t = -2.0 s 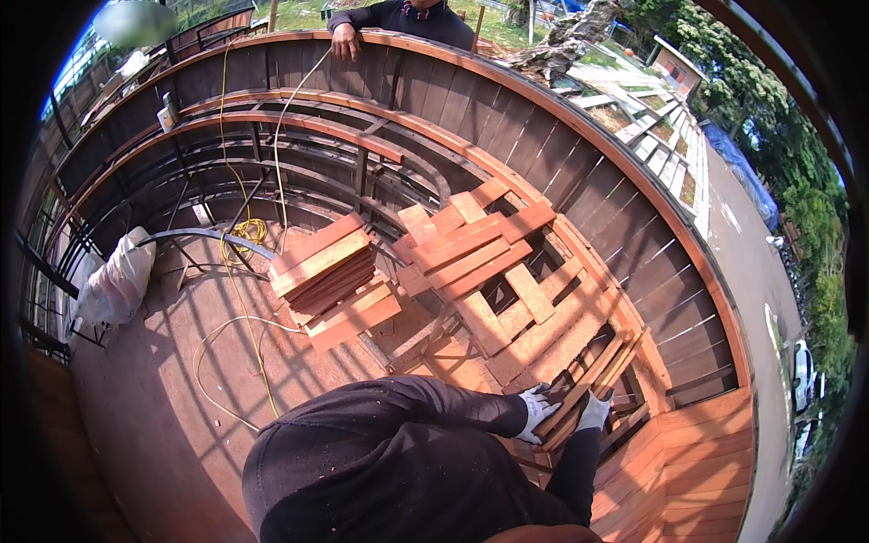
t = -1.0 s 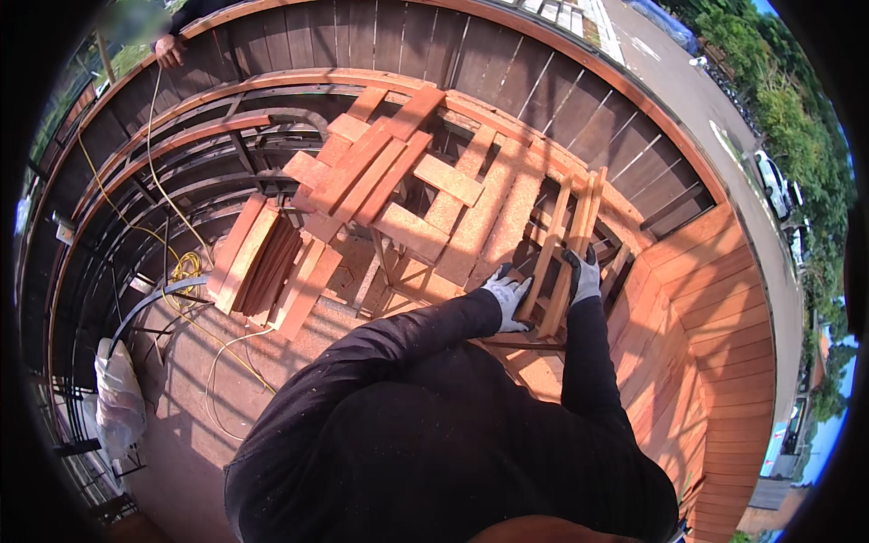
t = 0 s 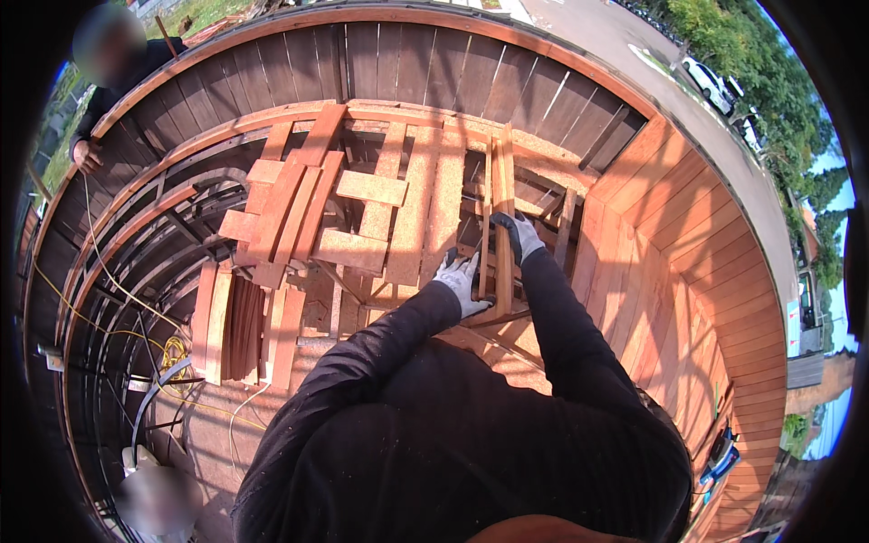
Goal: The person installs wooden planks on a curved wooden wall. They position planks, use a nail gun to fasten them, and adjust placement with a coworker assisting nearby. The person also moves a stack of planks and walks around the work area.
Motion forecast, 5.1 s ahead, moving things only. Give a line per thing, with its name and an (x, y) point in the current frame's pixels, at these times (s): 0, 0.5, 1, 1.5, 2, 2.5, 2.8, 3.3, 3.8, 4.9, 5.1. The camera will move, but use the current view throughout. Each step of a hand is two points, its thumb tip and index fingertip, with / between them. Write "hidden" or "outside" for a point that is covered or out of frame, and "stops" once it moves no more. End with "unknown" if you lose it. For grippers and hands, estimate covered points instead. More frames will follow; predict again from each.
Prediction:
bundle of wooden planks: (504, 217) (510, 215) (514, 215) (519, 242) (531, 251) (509, 203) (504, 199) (517, 204) (517, 205) (490, 196) (496, 218)
reddish wooden plank: (445, 201) (445, 201) (448, 206) (466, 218) (493, 192) (496, 193) hidden hidden hidden hidden hidden
reddish wooden plank: (414, 204) (414, 204) (414, 204) (414, 204) (414, 204) (414, 204) (414, 204) (419, 194) (433, 188) (447, 188) (467, 204)
left hand: (490, 303)/(473, 251) (484, 305)/(475, 258) (429, 280)/(438, 283) (452, 274)/(451, 276) (473, 265)/(458, 253) (481, 277)/(466, 256) (474, 283)/(472, 260) (432, 248)/(412, 215) (454, 244)/(429, 204) (448, 208)/(453, 214) (468, 235)/(472, 229)
right hand: (496, 214)/(498, 211) (498, 215)/(506, 201) (505, 207)/(504, 208) (508, 243)/(514, 235) (518, 248)/(523, 239) (504, 201)/(504, 195) (494, 186)/(505, 181) (502, 198)/(519, 192) (500, 197)/(516, 195) (479, 189)/(514, 184) (490, 198)/(508, 199)

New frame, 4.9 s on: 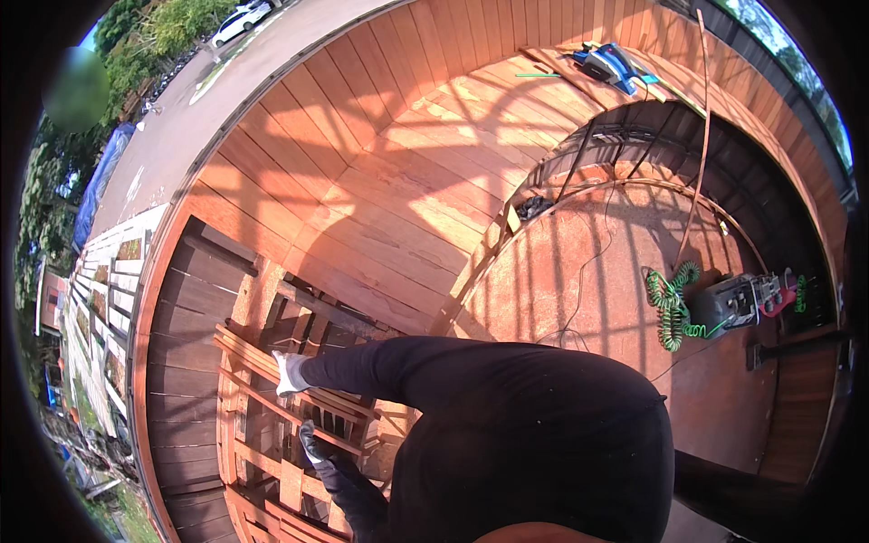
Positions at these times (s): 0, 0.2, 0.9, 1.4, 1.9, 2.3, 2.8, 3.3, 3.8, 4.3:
bundle of wooden planks: (292, 375) (310, 376) (360, 394) (453, 417) (558, 528) (487, 538) (467, 521) (479, 515) (495, 532) outside
reddish wooden plank: (289, 413) (301, 397) hidden hidden hidden hidden hidden hidden hidden hidden
left hand: (305, 421)/(311, 412) (326, 408)/(324, 395) (405, 418)/(402, 403) (436, 418)/(433, 410) (491, 396)/(487, 390) (538, 389)/(535, 384) (593, 448)/(593, 443) (602, 497)/(604, 494) (631, 523)/(632, 525) unknown
right hand: (286, 390)/(280, 346) (290, 389)/(292, 359) (380, 421)/(363, 367) (472, 443)/(474, 404) (548, 529)/(550, 527) (493, 537)/(489, 541) (465, 519)/(459, 519) (486, 510)/(467, 516) (515, 490)/(500, 484) (523, 536)/(509, 534)

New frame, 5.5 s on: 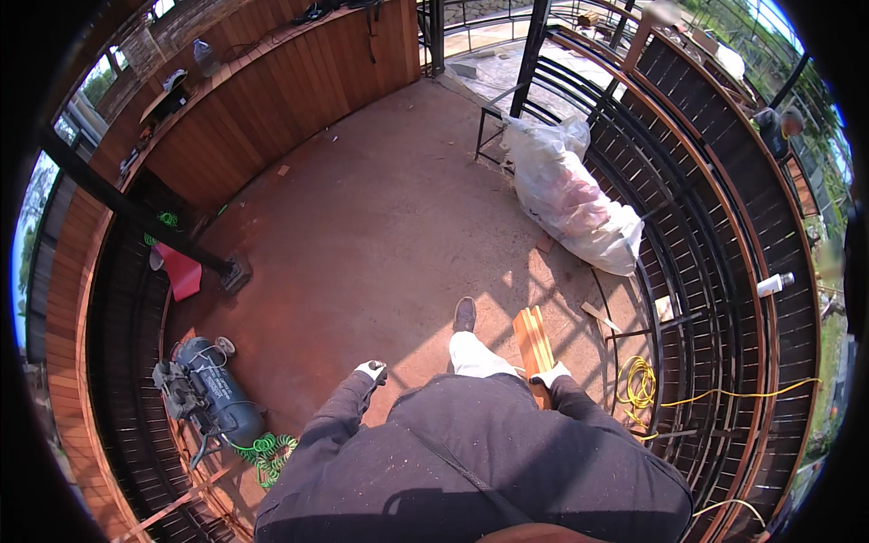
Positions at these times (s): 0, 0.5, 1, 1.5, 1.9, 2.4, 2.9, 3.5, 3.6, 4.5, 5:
bundle of wooden planks: (538, 358) (521, 276) (502, 203) (489, 130) (503, 151) hidden hidden hidden hidden hidden hidden
left hand: (385, 369)/(384, 378) (363, 275)/(365, 283) (341, 219)/(340, 225) (346, 159)/(344, 162) (356, 146)/(355, 152) (382, 139)/(380, 145) (491, 253)/(492, 251) (437, 268)/(441, 265) (421, 279)/(427, 276) (300, 234)/(305, 236) (262, 191)/(266, 193)
right hand: (531, 380)/(553, 370) (512, 300)/(525, 297) (495, 198)/(513, 198) (485, 123)/(500, 124) (505, 141)/(513, 147) (470, 103)/(475, 104) (336, 154)/(337, 156) (289, 229)/(293, 223) (271, 223)/(279, 217) (349, 142)/(355, 142) (304, 133)/(310, 134)

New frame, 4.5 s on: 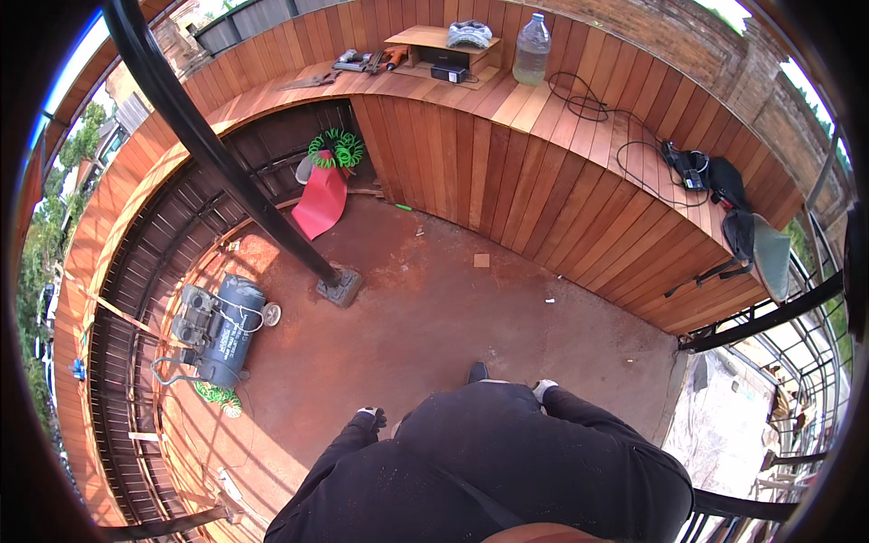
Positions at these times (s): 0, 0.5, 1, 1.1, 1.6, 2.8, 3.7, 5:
gray and white patterned cap: (470, 34) (470, 34) (470, 34) (470, 34) (470, 34) (470, 34) (470, 34) (455, 15)
left hand: (382, 405)/(385, 409) (413, 314)/(416, 319) (403, 231)/(406, 238) (424, 213)/(428, 219) (493, 122)/(504, 130) (450, 235)/(463, 228) (453, 229)/(456, 233) (494, 316)/(504, 316)
right hand: (528, 389)/(534, 391) (523, 308)/(526, 313) (540, 186)/(540, 189) (550, 178)/(549, 181) (500, 128)/(496, 105) (488, 228)/(479, 244) (502, 220)/(490, 234) (467, 5)/(465, 3)

